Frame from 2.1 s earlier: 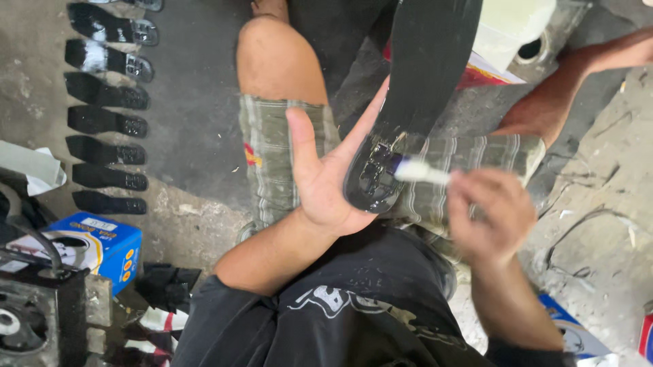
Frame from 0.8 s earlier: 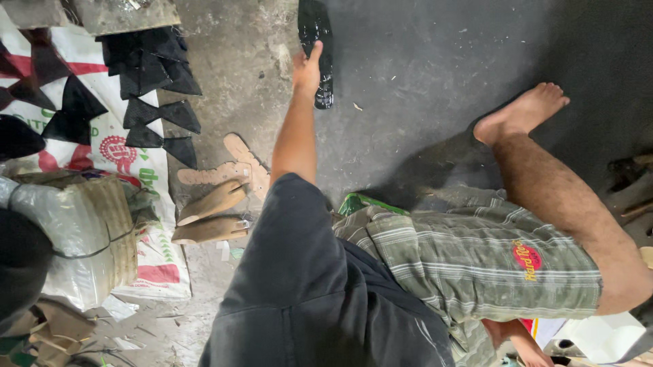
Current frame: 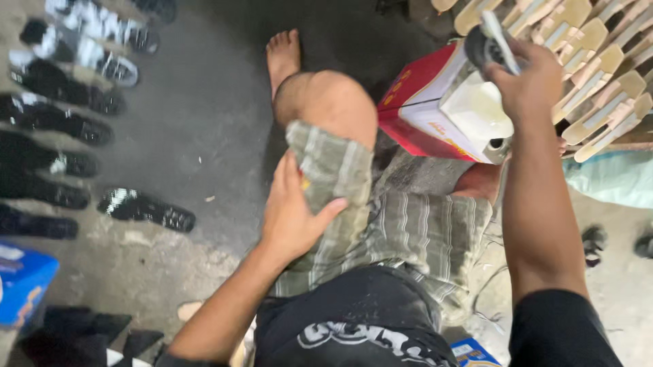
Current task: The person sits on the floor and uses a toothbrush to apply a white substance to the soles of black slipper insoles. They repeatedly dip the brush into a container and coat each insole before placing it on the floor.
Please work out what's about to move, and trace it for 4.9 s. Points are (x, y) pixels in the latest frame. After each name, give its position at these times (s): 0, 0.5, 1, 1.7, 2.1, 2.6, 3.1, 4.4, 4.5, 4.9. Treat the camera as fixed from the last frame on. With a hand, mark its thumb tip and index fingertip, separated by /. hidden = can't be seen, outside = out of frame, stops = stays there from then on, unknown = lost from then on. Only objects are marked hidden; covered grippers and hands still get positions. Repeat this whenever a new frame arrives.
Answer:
white and blue toothbrush: (502, 43) (517, 46) (525, 163) (518, 181) (465, 211) (489, 206) (495, 208) hidden hidden (498, 189)
black slipper sole: (484, 49) (503, 49) (383, 221) (395, 223) (427, 237) (421, 237) (412, 231) (395, 246) (396, 239) (416, 199)
left hand: (344, 207)/(289, 152) (384, 214)/(356, 154) (385, 180)/(420, 186) (358, 166)/(415, 167) (391, 178)/(444, 175) (374, 178)/(436, 183) (352, 171)/(428, 179) (360, 201)/(405, 220) (351, 195)/(407, 214) (355, 162)/(421, 164)
right hand: (492, 75)/(511, 50) (495, 73)/(529, 30) (508, 166)/(528, 152) (521, 191)/(521, 182) (464, 217)/(471, 207) (488, 217)/(497, 208) (493, 219)/(500, 209) (510, 137)/(507, 130) (500, 145)/(503, 139) (505, 204)/(508, 190)

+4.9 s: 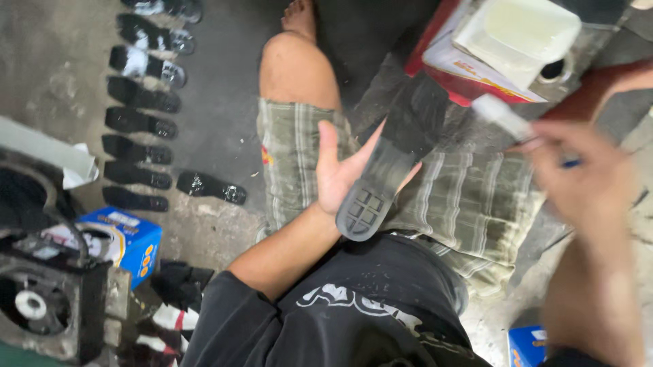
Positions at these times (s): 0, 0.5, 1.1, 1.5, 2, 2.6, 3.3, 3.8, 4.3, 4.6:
white and blue toothbrush: (525, 133) (435, 196) (422, 216) (418, 221) (450, 224) (439, 182) (426, 221) (460, 193) (496, 162) (429, 190)
black slipper sole: (396, 156) (415, 161) (412, 154) (414, 161) (384, 141) (421, 142) (410, 138) (387, 159) (401, 141) (422, 151)
left hand: (316, 124)/(402, 116) (318, 129)/(416, 116) (313, 143)/(409, 109) (309, 137)/(415, 115) (309, 112)/(388, 109) (318, 149)/(408, 123) (316, 139)/(401, 118) (311, 145)/(384, 134) (323, 124)/(402, 114) (342, 133)/(425, 128)
right hand: (535, 151)/(540, 132) (447, 201)/(445, 188) (435, 219)/(435, 208) (439, 217)/(436, 208) (460, 228)/(462, 216) (444, 193)/(445, 183) (443, 222)/(444, 217) (556, 44)/(558, 39) (498, 169)/(503, 156) (436, 198)/(434, 187)

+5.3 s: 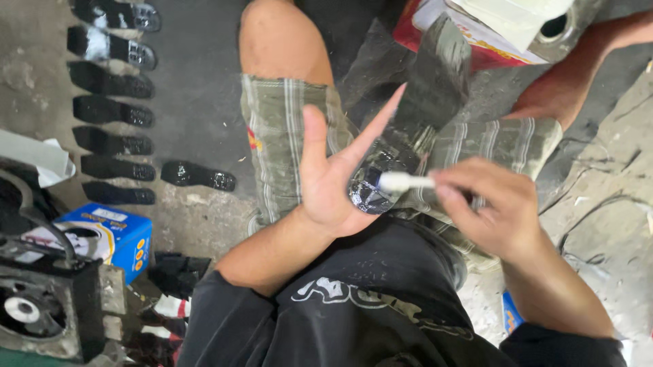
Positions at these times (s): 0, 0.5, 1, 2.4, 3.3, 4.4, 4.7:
white and blue toothbrush: (428, 182) (495, 195) hidden outside (545, 91) (491, 125) (451, 174)
black slipper sole: (416, 117) (343, 49) (204, 81) (198, 148) stops
black slipper sole: hidden hidden hidden outside (371, 99) (416, 181) (413, 180)
left hand: (301, 108)/(409, 97) (204, 101)/(311, 36) (164, 91)/(179, 83) (336, 168)/(268, 107) (337, 66)/(411, 50) (343, 120)/(438, 105) (341, 123)/(434, 119)
right hand: (448, 187)/(447, 177) (497, 201)/(502, 195) (501, 36)/(516, 22) outside (545, 104)/(565, 95) (497, 137)/(501, 124) (469, 182)/(465, 170)

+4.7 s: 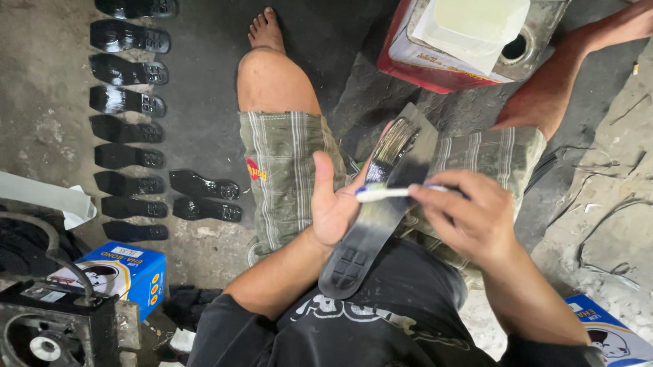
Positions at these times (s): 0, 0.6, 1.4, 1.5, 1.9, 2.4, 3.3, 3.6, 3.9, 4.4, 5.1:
white and blue toothbrush: (408, 192) (398, 212) (460, 156) (469, 144) (414, 217) (414, 207) (414, 188) (416, 177) (404, 207) (405, 221) (524, 64)
black slipper sole: (381, 200) (370, 194) (366, 198) (367, 199) (353, 173) (377, 204) (384, 166) (385, 159) (377, 146) (381, 156) (377, 152)
left hand: (312, 155)/(393, 144) (291, 145)/(392, 153) (281, 153)/(382, 162) (283, 152)/(383, 161) (268, 145)/(363, 136) (313, 170)/(390, 174) (286, 151)/(386, 140) (285, 169)/(384, 132) (272, 172)/(371, 122) (274, 158)/(379, 133) (298, 145)/(375, 134)
right hand: (426, 198)/(418, 187) (417, 221)/(406, 207) (473, 165)/(472, 150) (482, 156)/(484, 139) (436, 222)/(425, 214) (522, 38)/(523, 35) (424, 193)/(417, 180) (431, 181)/(428, 171) (416, 210)/(415, 203) (420, 220)/(417, 212) (515, 75)/(523, 65)

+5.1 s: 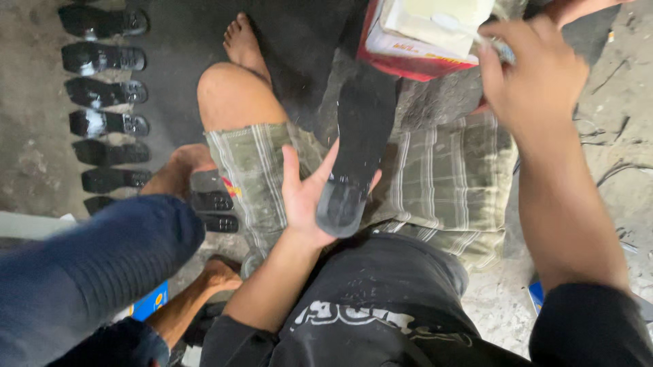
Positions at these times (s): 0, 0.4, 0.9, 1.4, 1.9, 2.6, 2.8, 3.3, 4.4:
white and blue toothbrush: (494, 45) outside (398, 179) (414, 167) (401, 177) (418, 174) (409, 240) (451, 113) (429, 110)
black slipper sole: (359, 148) (359, 139) (369, 107) (383, 112) (393, 114) (379, 107) (358, 104) (235, 104) (171, 181)
left hand: (280, 149)/(355, 130) (275, 149)/(351, 124) (270, 156)/(353, 108) (280, 159)/(369, 121) (289, 146)/(378, 118) (262, 149)/(361, 110) (254, 148)/(344, 106) (199, 154)/(219, 123) (141, 171)/(159, 182)
right hand: (486, 56)/(493, 46) (509, 15)/(507, 11) (408, 179)/(405, 166) (418, 172)/(417, 164) (407, 176)/(406, 166) (421, 172)/(423, 166) (416, 235)/(417, 227) (453, 119)/(456, 113) (430, 112)/(430, 109)

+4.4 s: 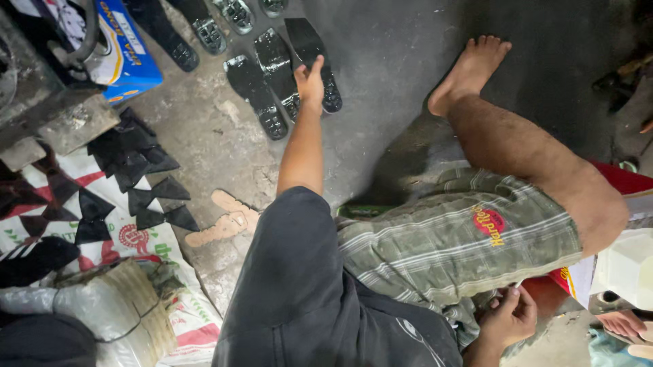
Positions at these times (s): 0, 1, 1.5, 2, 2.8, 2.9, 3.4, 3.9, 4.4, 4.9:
white and blue toothbrush: (515, 287) outside (491, 323) (629, 296) (530, 327) (553, 334) (568, 342) (563, 351) (560, 365) outside
black slipper sole: (313, 65) (328, 77) stops
black slipper sole: hidden outside (610, 270) (476, 321) (495, 327) (492, 329) (499, 339) (492, 326) (493, 324) (487, 312)
left hand: (324, 37)/(303, 50) (428, 247)/(431, 185) (521, 235)/(528, 275) (512, 301)/(525, 308) (515, 266)/(545, 295) (515, 270)/(542, 297) (517, 273)/(543, 310) (497, 254)/(525, 314) (503, 248)/(531, 315) (493, 236)/(532, 300)
right hand: (516, 290)/(515, 286) (636, 222)/outside (516, 335)/(529, 302) (614, 305)/(626, 298) (530, 336)/(541, 331) (541, 337)/(557, 337) (559, 350)/(573, 350) (553, 354)/(569, 355) outside/(566, 365) outside

